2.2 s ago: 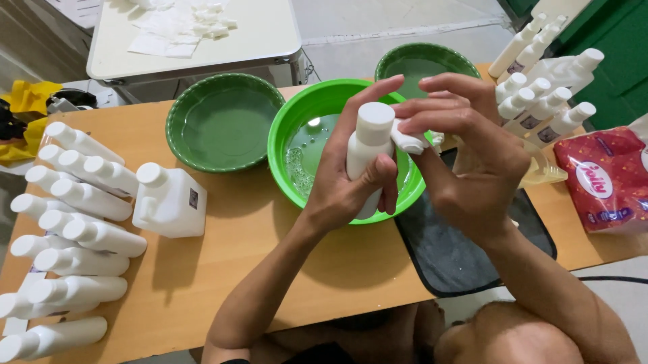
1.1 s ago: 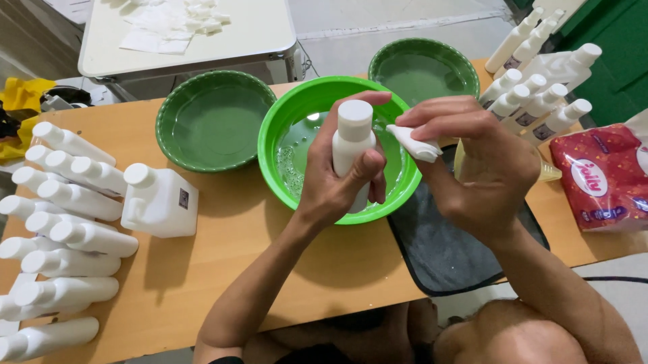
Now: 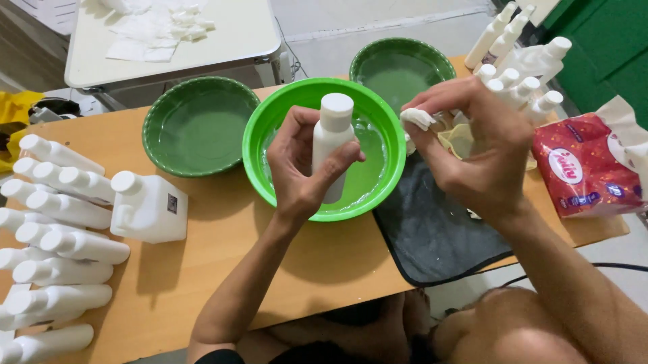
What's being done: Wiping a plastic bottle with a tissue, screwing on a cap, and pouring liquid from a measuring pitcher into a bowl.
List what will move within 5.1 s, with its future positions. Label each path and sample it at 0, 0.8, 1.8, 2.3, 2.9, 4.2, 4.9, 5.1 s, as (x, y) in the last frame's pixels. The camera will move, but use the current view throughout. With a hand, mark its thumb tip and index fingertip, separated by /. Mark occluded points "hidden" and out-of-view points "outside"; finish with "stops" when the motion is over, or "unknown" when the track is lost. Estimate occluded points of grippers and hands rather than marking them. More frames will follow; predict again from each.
small white plastic bottle: (333, 145) (346, 137) (345, 138) (352, 159) (342, 157) (307, 141) (317, 143) (326, 166)
small folded white tissue: (417, 119) (378, 129) (382, 126) (358, 126) (391, 142) (373, 138) (403, 111) (486, 80)
left hand: (357, 150)/(333, 132) (350, 142)/(353, 97) (335, 137)/(347, 119) (359, 160)/(348, 105) (350, 154)/(360, 125) (305, 130)/(307, 75) (318, 152)/(332, 94) (360, 209)/(339, 127)
right hand: (408, 118)/(420, 113) (377, 120)/(381, 122) (373, 119)/(377, 115) (374, 130)/(364, 115) (388, 148)/(374, 128) (374, 139)/(367, 128) (409, 105)/(403, 107) (483, 84)/(490, 79)

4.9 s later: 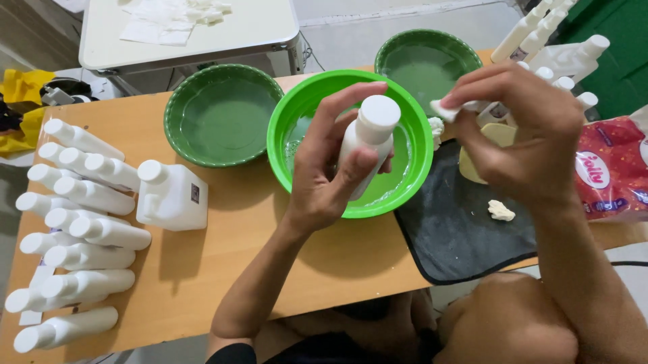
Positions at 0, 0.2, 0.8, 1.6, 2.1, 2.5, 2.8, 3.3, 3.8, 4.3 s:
small white plastic bottle: (367, 144) (374, 168) (322, 249) (328, 236) stops
small folded white tissue: (446, 109) (538, 80) (552, 133) (563, 151) (542, 159) (525, 166) (513, 171) (466, 165) (466, 163) (457, 164)
translucent yellow measuring pitcher: (488, 154) (488, 154) (504, 154) (520, 148) (501, 159) (485, 174) (463, 183) stops
left hand: (370, 154)/(379, 91) (406, 213)/(389, 128) (342, 255)/(315, 225) (433, 299)/(434, 296) (515, 230)/(507, 206) (482, 227)/(475, 231) (441, 234)/(457, 237) (441, 239)/(448, 239) (446, 237)/(453, 237) (448, 237)/(455, 235)
right hand: (454, 104)/(448, 105) (535, 83)/(546, 79) (527, 137)/(537, 125) (566, 149)/(568, 148) (531, 187)/(543, 215) (503, 197)/(497, 225) (507, 173)/(501, 158) (484, 154)/(483, 149) (471, 164)/(473, 167) (454, 176)/(460, 177)

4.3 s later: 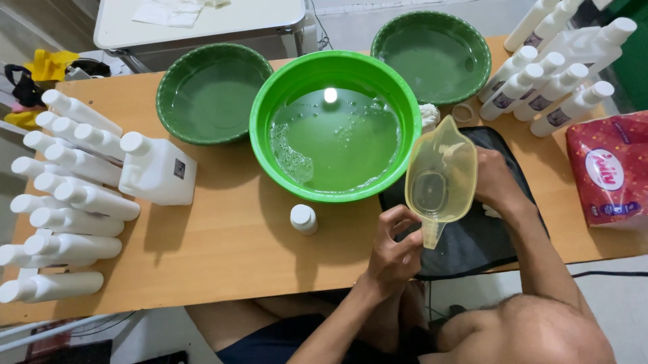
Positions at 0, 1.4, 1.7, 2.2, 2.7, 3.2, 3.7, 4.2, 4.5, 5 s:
small folded white tissue: (453, 157) (472, 147) (455, 151) (454, 151) (442, 171) (444, 171) (445, 177) stops
translucent yellow measuring pitcher: (441, 177) (436, 178) (435, 179) (434, 180) (430, 179) (432, 179) (432, 184) (419, 202) stops
left hand: (425, 230)/(432, 229) (433, 237)/(430, 230) (434, 240)/(428, 233) (435, 241)/(429, 232) (434, 240)/(429, 233) (434, 240)/(429, 231) (432, 250)/(427, 242) (409, 259)/(419, 263) (412, 258)/(417, 260) (411, 256)/(416, 259)
right hand: (448, 169)/(456, 171) (481, 148)/(481, 140) (465, 159)/(459, 150) (468, 154)/(459, 150) (479, 158)/(476, 146) (466, 175)/(455, 182) (475, 145)/(465, 143) (419, 134)/(422, 120) (428, 124)/(422, 121) (421, 121)/(424, 111)

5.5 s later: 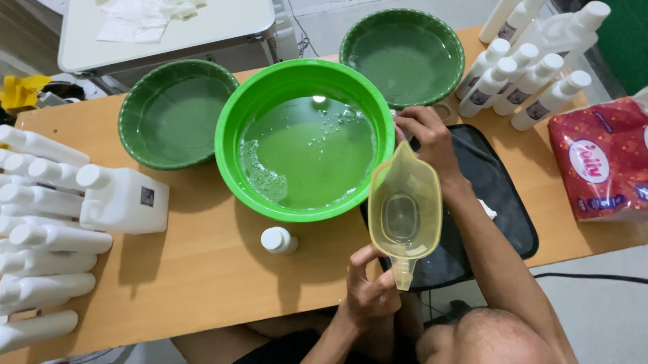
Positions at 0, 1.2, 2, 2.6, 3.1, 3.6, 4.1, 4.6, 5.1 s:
translucent yellow measuring pitcher: (405, 207) (406, 208) (412, 206) (409, 205) (413, 205) (411, 204) (412, 209) (408, 207) (455, 158)
large white tissue sheet: hidden hidden hidden (455, 154) (452, 149) (450, 150) (451, 155) (455, 169) (519, 156)
left hand: (386, 272)/(403, 271) (393, 264)/(404, 267) (393, 267)/(406, 268) (395, 269)/(409, 269) (395, 269)/(410, 270) (398, 267)/(409, 270) (400, 268)/(410, 271) (392, 270)/(409, 271) (421, 246)/(428, 243)
right hand: (394, 127)/(392, 118) outside unknown

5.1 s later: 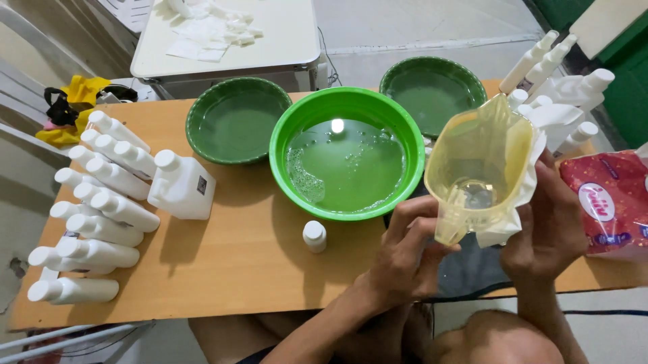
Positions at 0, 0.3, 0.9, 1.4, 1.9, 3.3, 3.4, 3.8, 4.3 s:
translucent yellow measuring pitcher: (479, 167) (483, 161) (524, 154) (537, 161) (537, 172) (501, 140) (492, 136) (504, 146) (505, 151)
large white tissue sheet: (530, 172) (536, 161) (557, 158) (576, 131) (591, 142) (608, 166) (604, 162) (553, 148) (568, 146)
left hand: (446, 237)/(452, 234) (471, 234)/(449, 218) (479, 215)/(469, 205) (508, 232)/(479, 187) (500, 237)/(476, 189) (461, 195)/(453, 144) (456, 190)/(447, 138) (464, 194)/(458, 154) (469, 206)/(444, 182)
right hand: (521, 200)/(542, 164) (523, 189)/(527, 183) (564, 178)/(577, 151) (636, 155)/(645, 126) outside (643, 155)/(645, 126) (593, 152)/(634, 126) (530, 158)/(565, 144) (534, 170)/(555, 141)

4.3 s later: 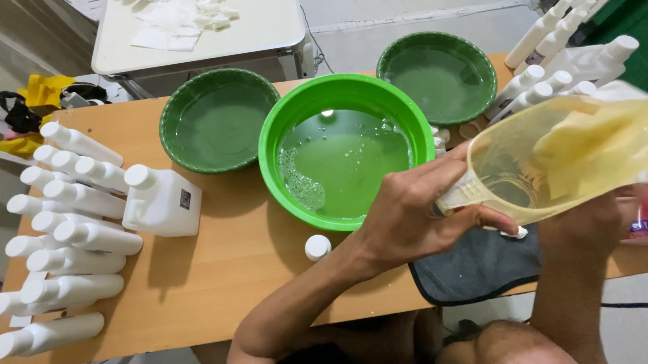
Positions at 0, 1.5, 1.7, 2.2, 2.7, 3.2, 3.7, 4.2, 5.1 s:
translucent yellow measuring pitcher: (552, 159) (500, 130) (496, 138) (467, 122) (496, 154) (528, 154) (508, 128) (460, 101) (520, 124)
large white tissue sheet: (602, 136) (533, 122) (545, 127) (512, 130) (560, 131) (587, 142) (535, 129) (538, 135) (574, 147)
left hand: (506, 226)/(472, 195) (455, 199)/(439, 122) (450, 196)/(443, 127) (428, 174)/(423, 121) (443, 206)/(448, 139) (445, 186)/(465, 133) (455, 191)/(443, 113) (432, 167)/(412, 94) (476, 192)/(449, 145)
right hand: (561, 165)/(586, 130) (527, 140)/(513, 116) (541, 136)/(526, 108) (512, 144)/(496, 125) (565, 138)/(579, 105) (584, 142)/(587, 116) (534, 146)/(539, 120) (546, 136)/(544, 119) (537, 167)/(601, 133)

